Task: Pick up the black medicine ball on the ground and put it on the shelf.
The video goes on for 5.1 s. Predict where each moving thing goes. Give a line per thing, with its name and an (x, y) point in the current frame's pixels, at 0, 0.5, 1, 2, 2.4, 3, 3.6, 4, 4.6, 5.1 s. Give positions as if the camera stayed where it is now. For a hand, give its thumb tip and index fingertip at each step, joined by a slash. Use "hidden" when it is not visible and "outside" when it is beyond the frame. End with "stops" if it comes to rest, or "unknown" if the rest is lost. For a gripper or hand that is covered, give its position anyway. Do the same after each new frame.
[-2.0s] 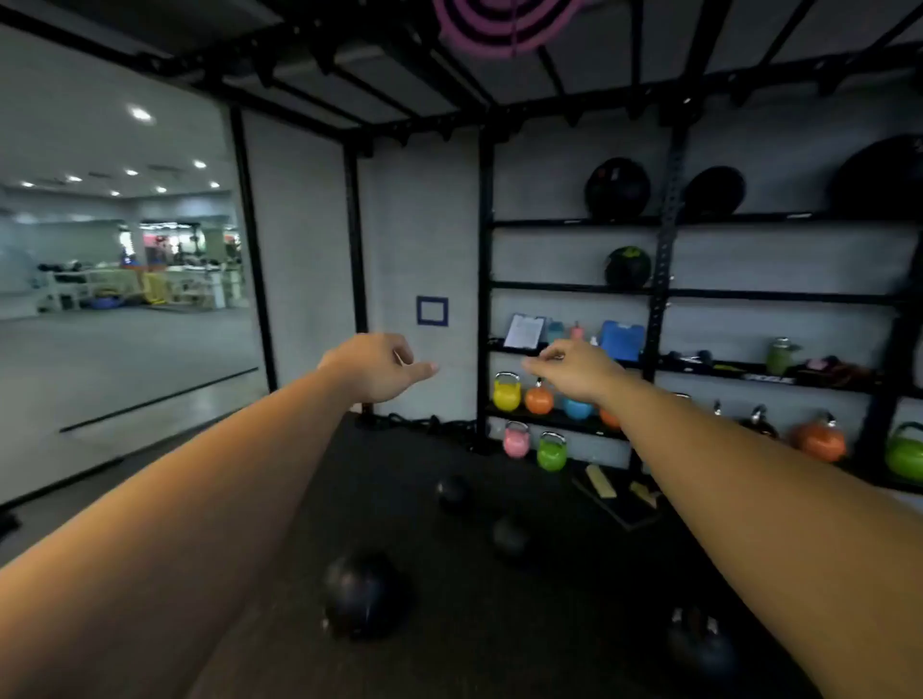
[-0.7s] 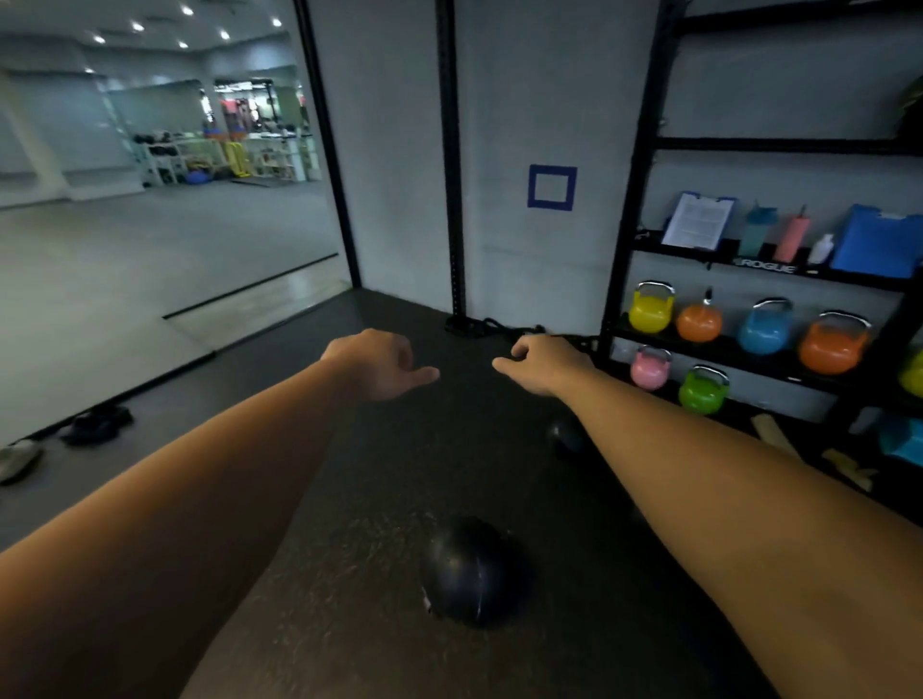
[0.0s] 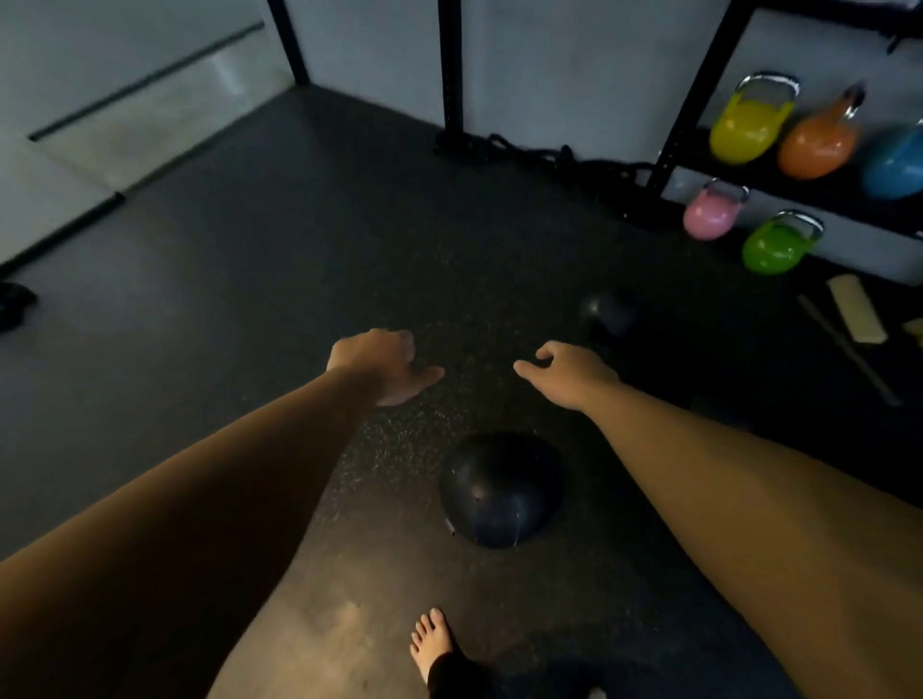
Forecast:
large black medicine ball: (500, 489) (500, 489) (492, 490) (484, 349) outside outside outside outside outside outside
left hand: (444, 369)/(407, 361) (472, 420)/(451, 421) (473, 438)/(455, 449) (454, 305)/(434, 313) outside unknown
right hand: (512, 362)/(535, 356) (506, 426)/(525, 421) (493, 439)/(518, 432) (502, 306)/(529, 286) outside unknown

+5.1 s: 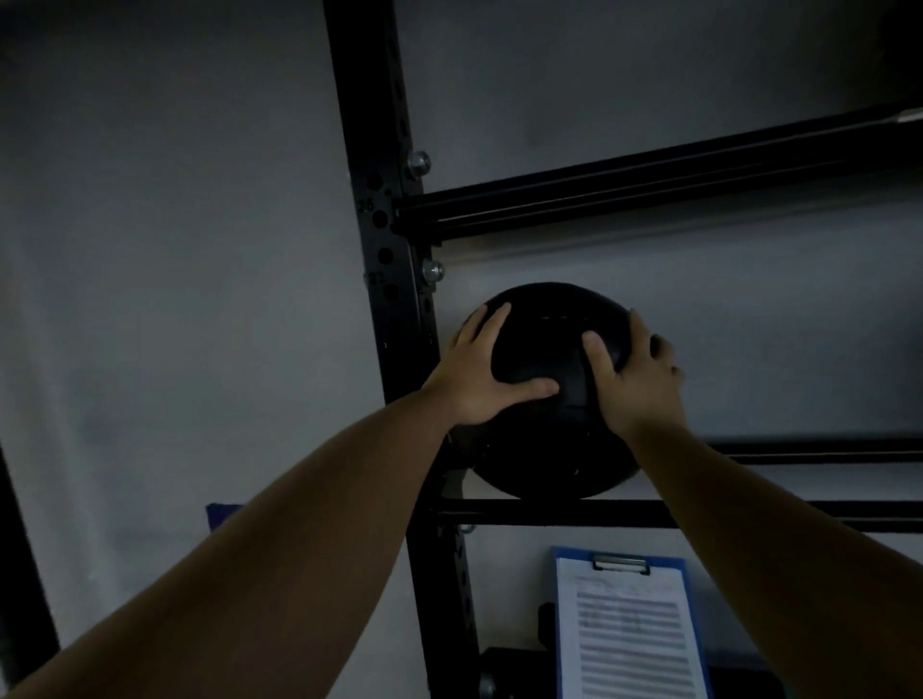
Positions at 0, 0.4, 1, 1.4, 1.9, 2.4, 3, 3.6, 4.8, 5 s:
left hand: (556, 389)/(507, 304) (489, 442)/(467, 378) unknown
right hand: (592, 336)/(636, 314) (559, 413)/(597, 356) unknown

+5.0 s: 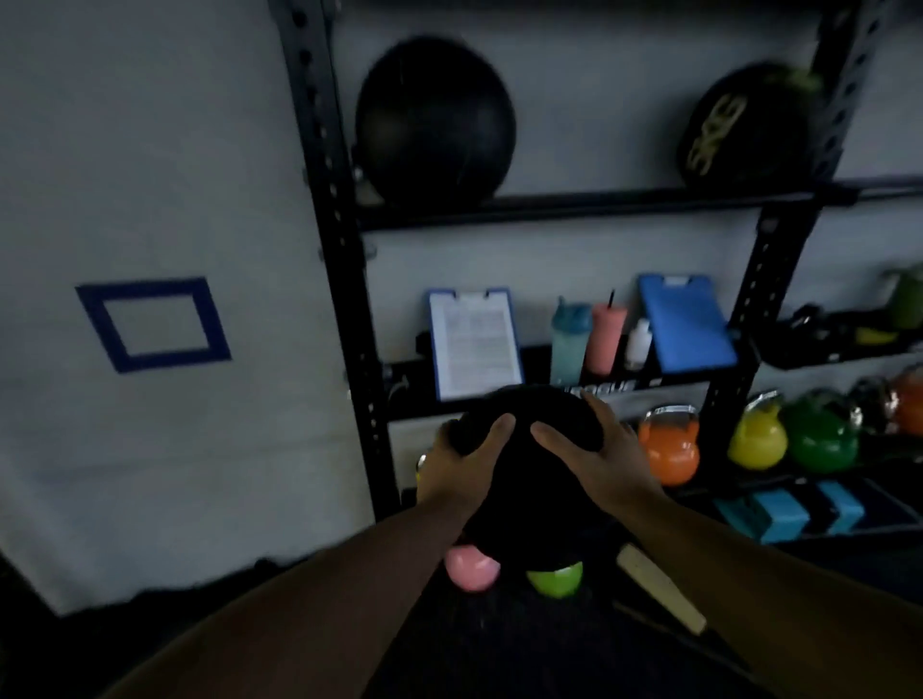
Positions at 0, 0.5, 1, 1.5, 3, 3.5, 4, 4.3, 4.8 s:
small black medicine ball: (526, 476) (696, 65) (606, 102) (571, 163) stops
left hand: (515, 398)/(485, 411) outside/(571, 10) (600, 31)/(555, 51) (576, 126)/(540, 117) (598, 178)/(590, 162) outside/(907, 301) unknown
right hand: (543, 410)/(580, 380) outside (623, 50)/(682, 25) (584, 110)/(606, 106) (714, 163)/(747, 145) outside unknown

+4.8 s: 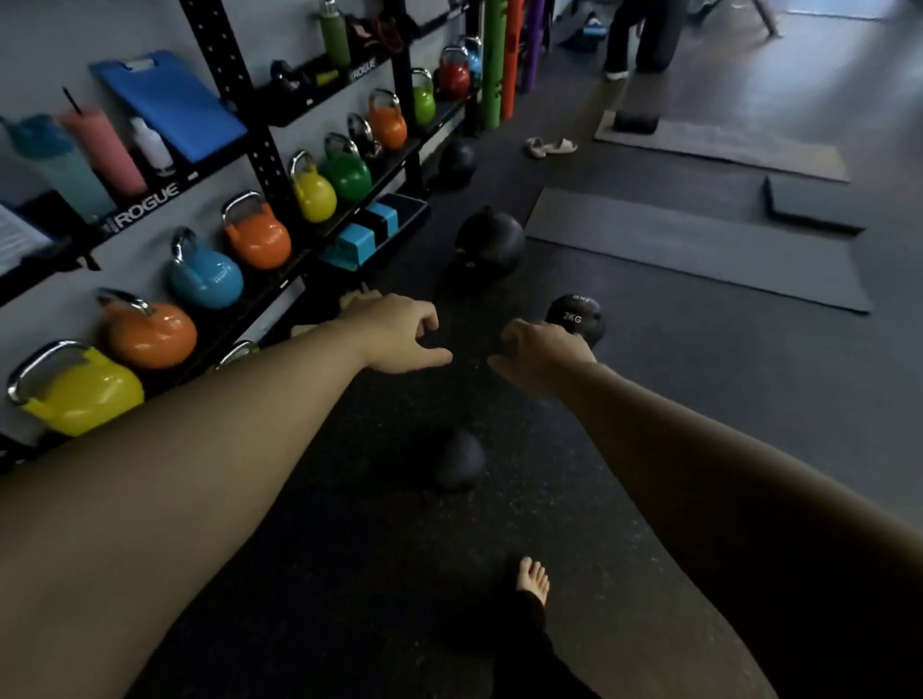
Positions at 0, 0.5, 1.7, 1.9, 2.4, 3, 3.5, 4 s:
small matte black medicine ball: (450, 460) (450, 460) (453, 455) (451, 456) (397, 364) outside outside outside
left hand: (459, 355)/(439, 329) (450, 336)/(433, 327) (443, 427)/(429, 440) (444, 435)/(428, 442) (390, 347)/(368, 353) outside outside unknown
right hand: (490, 358)/(504, 337) (481, 336)/(488, 326) (452, 433)/(467, 426) (450, 432)/(467, 428) (397, 349)/(413, 338) outside outside outside

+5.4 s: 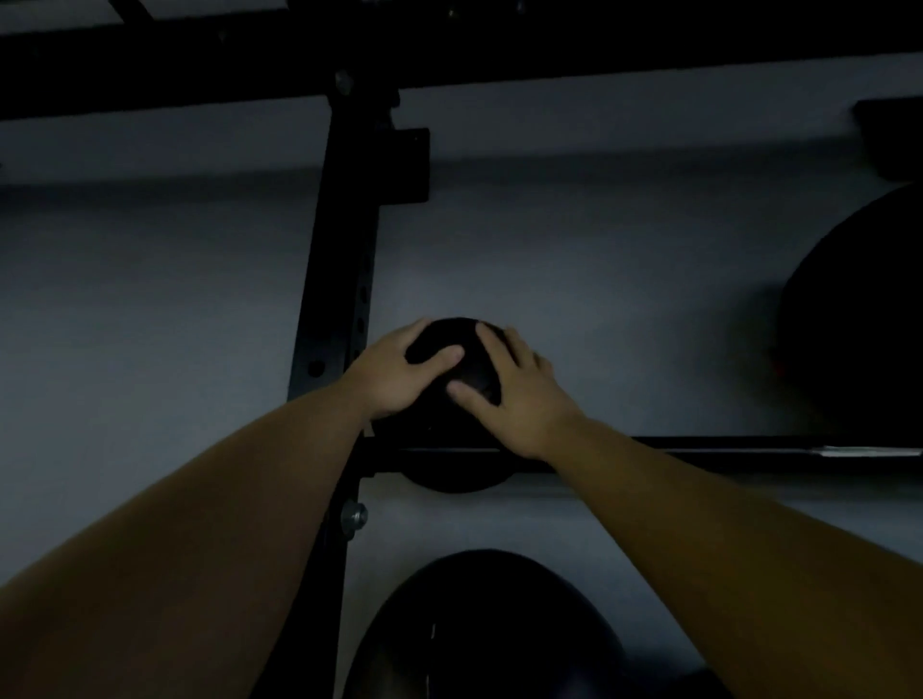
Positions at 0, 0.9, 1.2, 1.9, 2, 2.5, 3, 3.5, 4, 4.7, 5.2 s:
small matte black medicine ball: (454, 404) (507, 406) (507, 406) hidden hidden hidden hidden hidden hidden hidden hidden

